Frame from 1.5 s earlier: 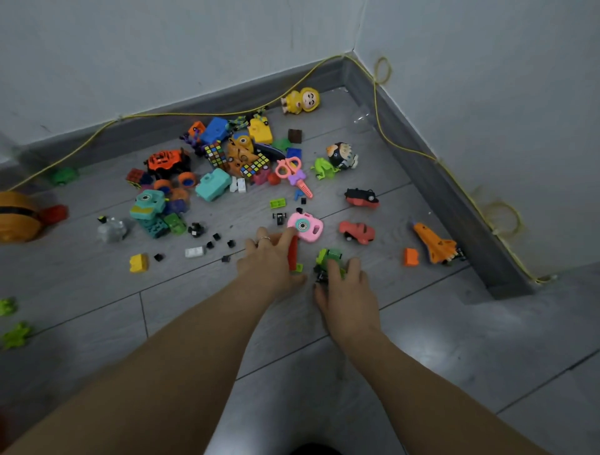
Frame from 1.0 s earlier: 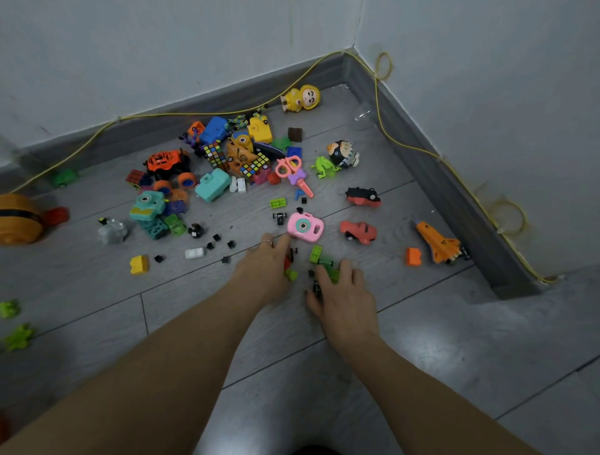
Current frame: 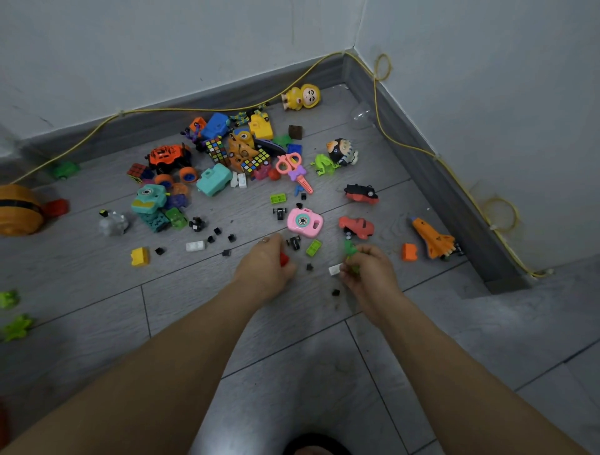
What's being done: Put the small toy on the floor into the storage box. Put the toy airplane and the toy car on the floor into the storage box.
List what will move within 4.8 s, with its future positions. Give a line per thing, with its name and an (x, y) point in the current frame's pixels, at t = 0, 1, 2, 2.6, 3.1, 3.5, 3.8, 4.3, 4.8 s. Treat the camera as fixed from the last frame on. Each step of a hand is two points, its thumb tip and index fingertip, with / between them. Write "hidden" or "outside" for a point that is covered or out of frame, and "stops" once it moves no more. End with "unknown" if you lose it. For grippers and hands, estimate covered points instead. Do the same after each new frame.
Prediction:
long red building block: (283, 259) (305, 261) (316, 269) (324, 263) (196, 218) outside outside hidden hidden
bunch of green and white blocks: (347, 263) (335, 277) (342, 277) (361, 250) (265, 229) outside hidden hidden hidden
left hand: (292, 262)/(284, 250) (310, 273)/(309, 253) (323, 284)/(318, 250) (324, 265)/(333, 245) (213, 231)/(207, 217) outside outside outside (303, 280)/(291, 219)
right hand: (348, 263)/(351, 254) (327, 275)/(336, 274) (339, 277)/(342, 270) (352, 237)/(341, 240) (243, 203)/(241, 218) outside outside (123, 229)/(138, 220) (398, 252)/(420, 220)

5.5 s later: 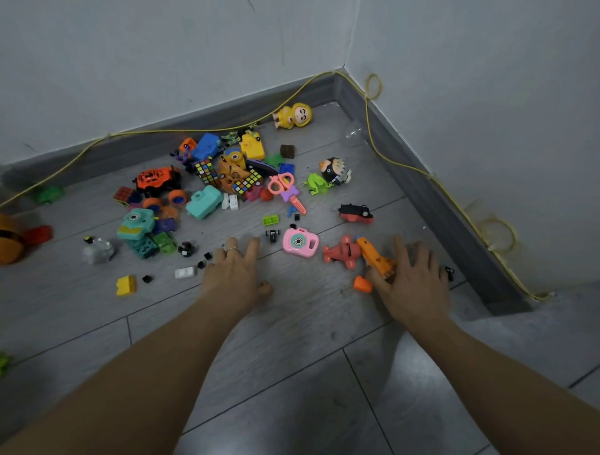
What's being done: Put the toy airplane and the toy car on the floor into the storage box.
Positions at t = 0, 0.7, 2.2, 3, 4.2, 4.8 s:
pink toy camera: (301, 242) (301, 242) (275, 285) (252, 282) hidden hidden
coral red toy airplane: (342, 251) (342, 251) (320, 279) (317, 280) outside hidden
orange toy space shuttle: (377, 259) (376, 260) (348, 263) hidden hidden hidden
small orange block: (363, 284) (363, 284) hidden hidden hidden (385, 312)
left hand: (272, 283)/(255, 239) (253, 281)/(235, 258) (273, 300)/(282, 264) (253, 290)/(255, 273) outside (246, 320)/(229, 268)
right hand: (372, 266)/(399, 238) (423, 262)/(429, 269) (325, 291)/(327, 258) (311, 294)/(324, 277) outside (358, 315)/(386, 288)

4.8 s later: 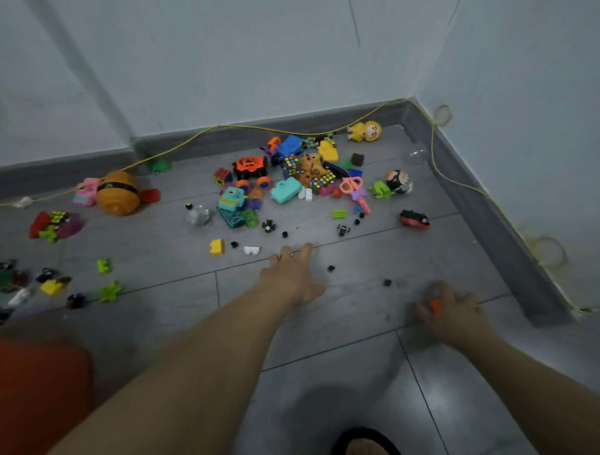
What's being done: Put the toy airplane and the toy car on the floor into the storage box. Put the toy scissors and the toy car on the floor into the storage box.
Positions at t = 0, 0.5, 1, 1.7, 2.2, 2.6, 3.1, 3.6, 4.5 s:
small orange block: (435, 307) (387, 275) (401, 251) (422, 215) hidden hidden hidden hidden hidden
red and black toy car: (414, 220) (414, 220) (414, 220) (412, 217) (411, 215) (405, 231) (413, 201) hidden hidden
pink toy scissors: (355, 192) (355, 192) (355, 192) (355, 192) (355, 192) (355, 192) (355, 192) (355, 184) (345, 224)
black and white figurine: (398, 182) (398, 182) (398, 182) (398, 182) (398, 182) (398, 182) (398, 182) (391, 179) (389, 201)
lime green toy creature: (382, 190) (382, 190) (382, 190) (382, 190) (382, 190) (382, 190) (382, 190) (376, 194) (374, 211)
left hand: (323, 286)/(310, 244) (333, 282)/(339, 248) (343, 225)/(330, 228) (357, 197)/(362, 206) (368, 217)/(361, 195) (355, 213)/(356, 201) (363, 195)/(364, 199) (386, 215)/(365, 182) (345, 228)/(344, 217)
right hand: (413, 304)/(438, 286) (384, 274)/(388, 271) (407, 227)/(408, 226) (416, 200)/(416, 203) (405, 209)/(420, 214) (399, 222)/(414, 224) (415, 174)/(416, 183) (376, 178)/(390, 170) (367, 218)/(380, 208)

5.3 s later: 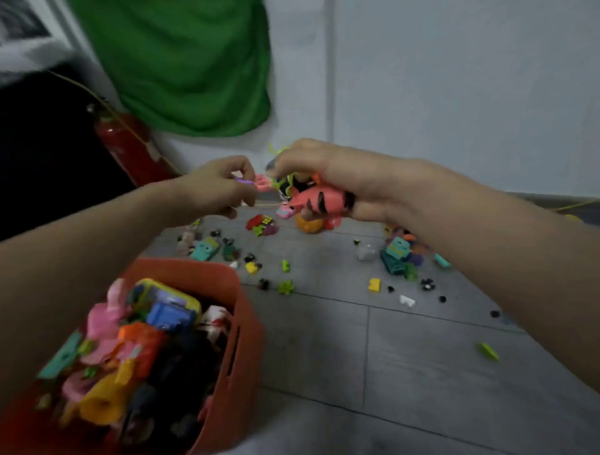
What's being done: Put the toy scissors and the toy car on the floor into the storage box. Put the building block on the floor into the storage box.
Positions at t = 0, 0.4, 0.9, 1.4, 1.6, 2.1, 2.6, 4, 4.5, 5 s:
red and black toy car: (321, 201) (201, 347) hidden hidden hidden hidden hidden hidden hidden hidden
pink toy scissors: (258, 183) (127, 328) stops
black and white figurine: (292, 184) (192, 316) hidden hidden hidden hidden hidden hidden hidden hidden
lime green toy creature: (278, 174) (136, 303) hidden hidden hidden hidden hidden hidden hidden hidden
flat lime green brick: (488, 351) (488, 351) (488, 351) (484, 326) (482, 316) hidden hidden hidden hidden hidden
yellow building block: (374, 284) (374, 284) (374, 284) hidden hidden hidden hidden (389, 260) (273, 298) (147, 340)
small white brick: (407, 300) (407, 300) (407, 300) (407, 300) (407, 300) (431, 304) hidden hidden hidden (167, 315)
green and blue toy pieces: hidden hidden hidden (526, 312) (526, 312) (489, 309) hidden (430, 259) (168, 256) hidden
left hand: (254, 198)/(255, 188) (131, 297)/(145, 286) (323, 246)/(329, 241) (392, 303)/(376, 276) (392, 302)/(386, 283) (441, 321)/(422, 284) (427, 300)/(429, 283) (405, 243)/(403, 246) unknown
right hand: (263, 177)/(274, 172) (148, 307)/(160, 269) (386, 270)/(391, 259) (463, 334)/(463, 326) (486, 304)/(487, 305) (480, 305)/(502, 305) (469, 309)/(477, 307) (420, 237)/(414, 240) (164, 220)/(150, 251) (246, 238)/(256, 244)

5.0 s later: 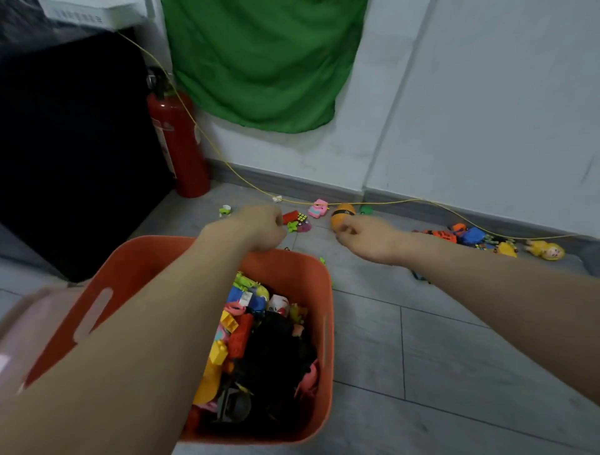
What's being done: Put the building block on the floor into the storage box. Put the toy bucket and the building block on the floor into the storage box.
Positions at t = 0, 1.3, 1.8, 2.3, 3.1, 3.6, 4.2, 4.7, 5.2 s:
orange toy bucket with black band: (342, 216) (342, 216) (342, 216) (342, 216) (342, 216) (342, 216) (334, 215) (301, 211) (295, 243)
teal toy camera: (240, 240) (240, 240) (240, 240) (240, 240) (240, 240) (240, 240) (235, 243) (231, 246) (230, 248)
lime green flower block: hidden hidden hidden hidden (305, 258) (301, 311) stops
yellow building block: (289, 261) (289, 261) (286, 262) hidden hidden (255, 322) stops
left hand: (281, 227)/(279, 226) (263, 273)/(231, 240) (262, 288)/(241, 261) (244, 279)/(240, 262) (209, 238)/(205, 230) (229, 229)/(220, 225) (281, 246)/(266, 224) (280, 255)/(260, 235) (261, 255)/(259, 234)
right hand: (339, 233)/(340, 239) (309, 293)/(301, 279) (290, 249)/(288, 241) (291, 271)/(287, 259) (252, 219)/(256, 229) (282, 218)/(281, 227) (318, 216)/(326, 214) (291, 204)/(296, 186) (295, 243)/(280, 225)

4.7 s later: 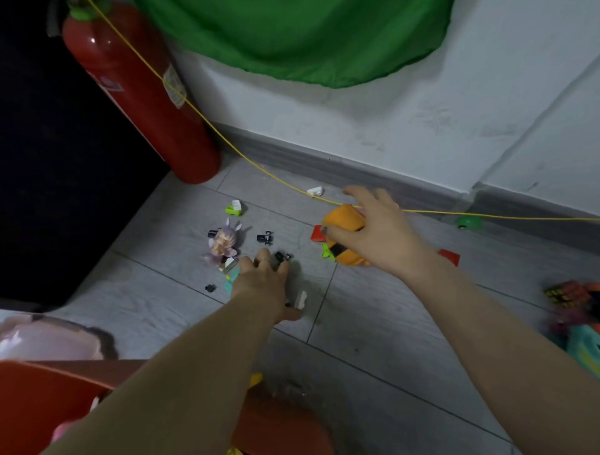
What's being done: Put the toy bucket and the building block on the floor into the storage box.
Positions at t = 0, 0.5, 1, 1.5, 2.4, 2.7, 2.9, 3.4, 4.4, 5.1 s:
orange toy bucket with black band: (345, 235) (334, 273) (347, 287) (354, 290) (350, 286) (288, 343) outside outside stops
teal toy camera: (232, 280) (232, 280) (224, 279) hidden hidden (80, 366) (52, 419) hidden hidden hidden
small green puzzle cube: hidden hidden hidden (268, 289) (300, 302) (300, 302) (300, 302) (300, 302) hidden (237, 346)
square red block: (449, 257) (449, 257) (449, 257) (449, 257) (449, 257) hidden hidden hidden hidden (365, 272)
left hand: (303, 308)/(279, 261) (275, 301)/(277, 260) (251, 315)/(258, 275) (270, 314)/(263, 266) (285, 276)/(278, 273) (96, 368)/(120, 341) outside/(38, 409) (253, 310)/(261, 271) (343, 302)/(337, 271) (252, 336)/(240, 320)
right hand: (324, 232)/(340, 190) (328, 291)/(311, 246) (321, 304)/(322, 263) (324, 298)/(332, 263) (313, 303)/(333, 281) outside/(126, 405) unknown

